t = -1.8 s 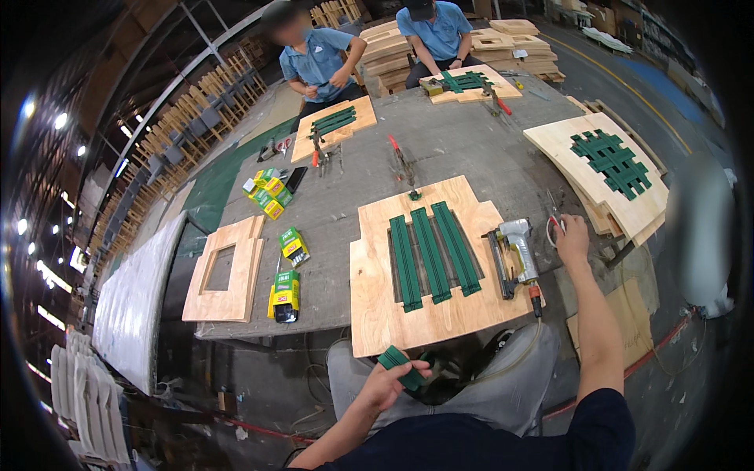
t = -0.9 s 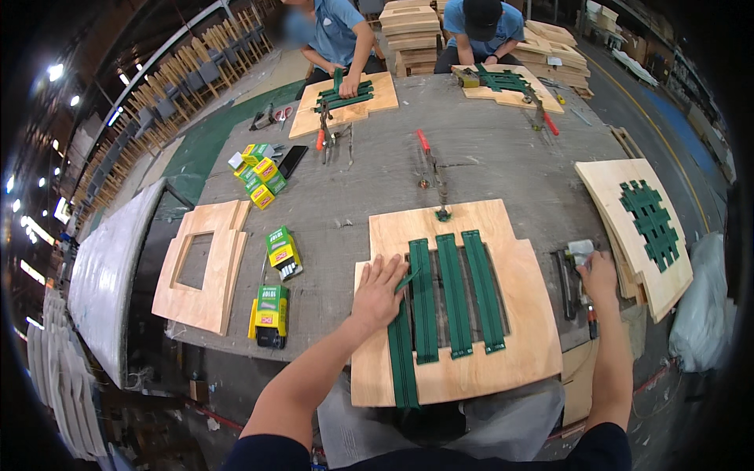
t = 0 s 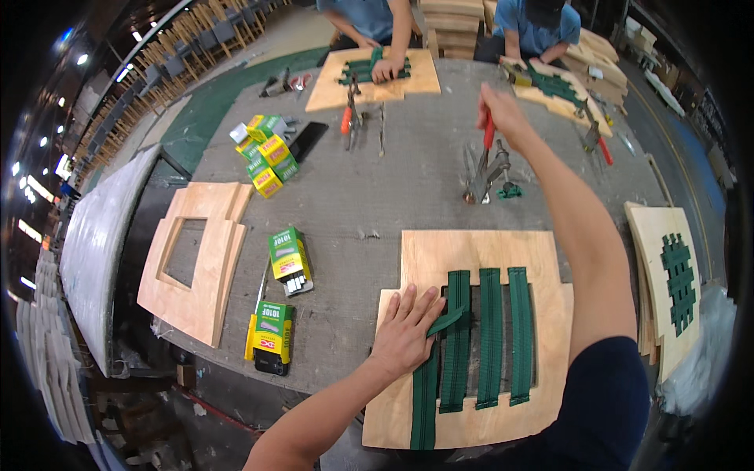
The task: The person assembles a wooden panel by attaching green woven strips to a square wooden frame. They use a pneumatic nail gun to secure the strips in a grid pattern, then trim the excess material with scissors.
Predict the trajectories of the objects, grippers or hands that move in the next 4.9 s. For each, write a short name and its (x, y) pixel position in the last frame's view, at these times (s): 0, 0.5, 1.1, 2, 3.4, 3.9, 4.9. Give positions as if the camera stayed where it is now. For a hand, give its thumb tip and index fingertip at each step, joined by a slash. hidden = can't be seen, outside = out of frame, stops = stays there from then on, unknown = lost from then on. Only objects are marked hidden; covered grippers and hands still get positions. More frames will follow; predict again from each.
wooden seat frame with green straps: (481, 338) (480, 328) (451, 364) (469, 341) (474, 344) (479, 339) (479, 339)
long green webbing strip: (425, 383) (425, 373) (417, 461) (392, 431) (377, 341) (375, 336) (298, 470)
red-handled toggle clamp: (485, 162) (485, 165) (485, 165) (485, 165) (485, 170) (478, 189) (483, 180)
left hand: (434, 332)/(442, 297) (429, 314)/(430, 285) (428, 468)/(428, 467) (403, 451)/(379, 410) (384, 324)/(382, 298) (377, 331)/(377, 304) (276, 462)/(292, 432)
right hand: (480, 86)/(471, 99) (571, 341)/(583, 335) (547, 404)/(531, 393) (499, 399)/(494, 391) (472, 104)/(476, 85) (439, 124)/(453, 126) (447, 446)/(442, 429)

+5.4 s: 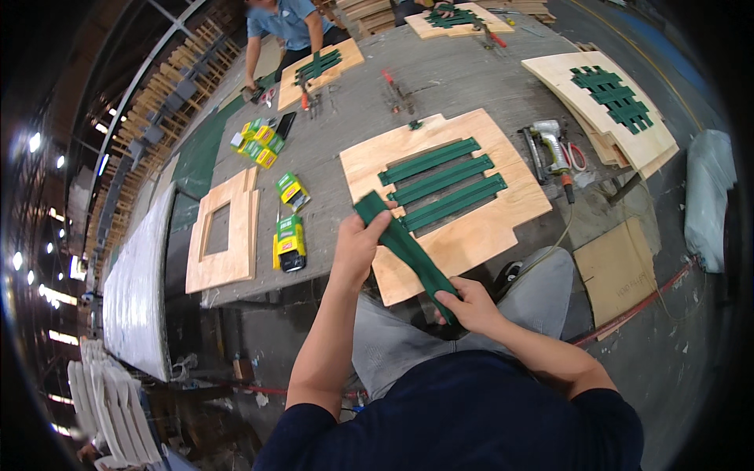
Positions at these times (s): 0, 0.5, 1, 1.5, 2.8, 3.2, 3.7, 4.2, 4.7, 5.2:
long green webbing strip: (406, 250) (434, 232) (421, 219) (426, 210) (418, 201) (416, 206) (423, 211) (425, 212) (428, 217) (435, 218)
left hand: (388, 212)/(393, 205) (430, 214)/(420, 209) (422, 204)/(417, 204) (402, 175)/(398, 171) (383, 148)/(386, 146) (394, 159)/(391, 159) (391, 156)/(394, 163) (393, 164)/(390, 161) (399, 170)/(395, 159) (416, 174)/(404, 157)
right hand: (436, 295)/(433, 297) (444, 251)/(439, 241) (448, 201)/(425, 207) (443, 241)/(438, 243) (417, 227)/(415, 220) (419, 259)/(416, 255) (401, 159)/(399, 154) (400, 155)/(401, 155) (400, 154)/(406, 153) (549, 137)/(561, 136)

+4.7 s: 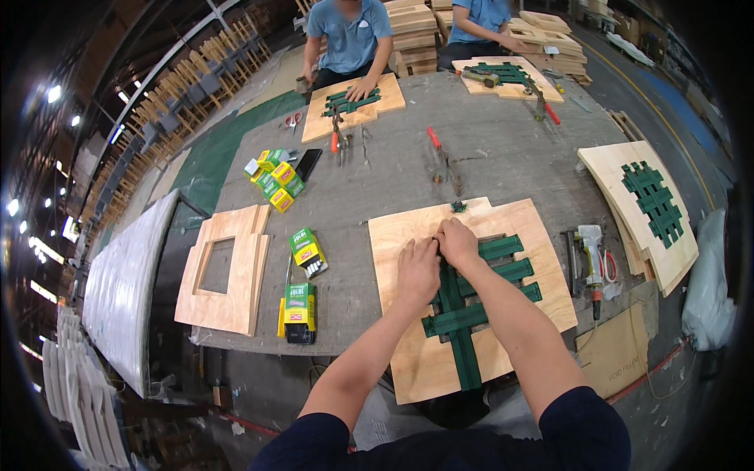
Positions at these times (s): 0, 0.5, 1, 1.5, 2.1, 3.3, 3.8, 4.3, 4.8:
long green webbing strip: (454, 309) (462, 313) (466, 317) (466, 316) (466, 318) (460, 332) (459, 317) (468, 354) (462, 337)
pneumatic nail gun: (589, 258) (592, 248) (600, 243) (479, 252) (447, 245) (467, 255) (524, 248) (545, 266) (544, 272)
left hand: (435, 256)/(431, 241) (452, 264)/(441, 241) (455, 264)/(445, 240) (452, 263)/(440, 238) (441, 264)/(436, 243) (454, 359)/(458, 348) (478, 383)/(482, 378) (479, 440)/(487, 436) (457, 435)/(453, 425)
right hand: (437, 233)/(443, 232) (592, 243)/(602, 242) (598, 241)/(609, 229) (462, 229)/(466, 225) (435, 235)/(440, 233) (450, 240)/(458, 235) (517, 215)/(516, 226) (547, 239)/(560, 241) (464, 350)/(457, 361)

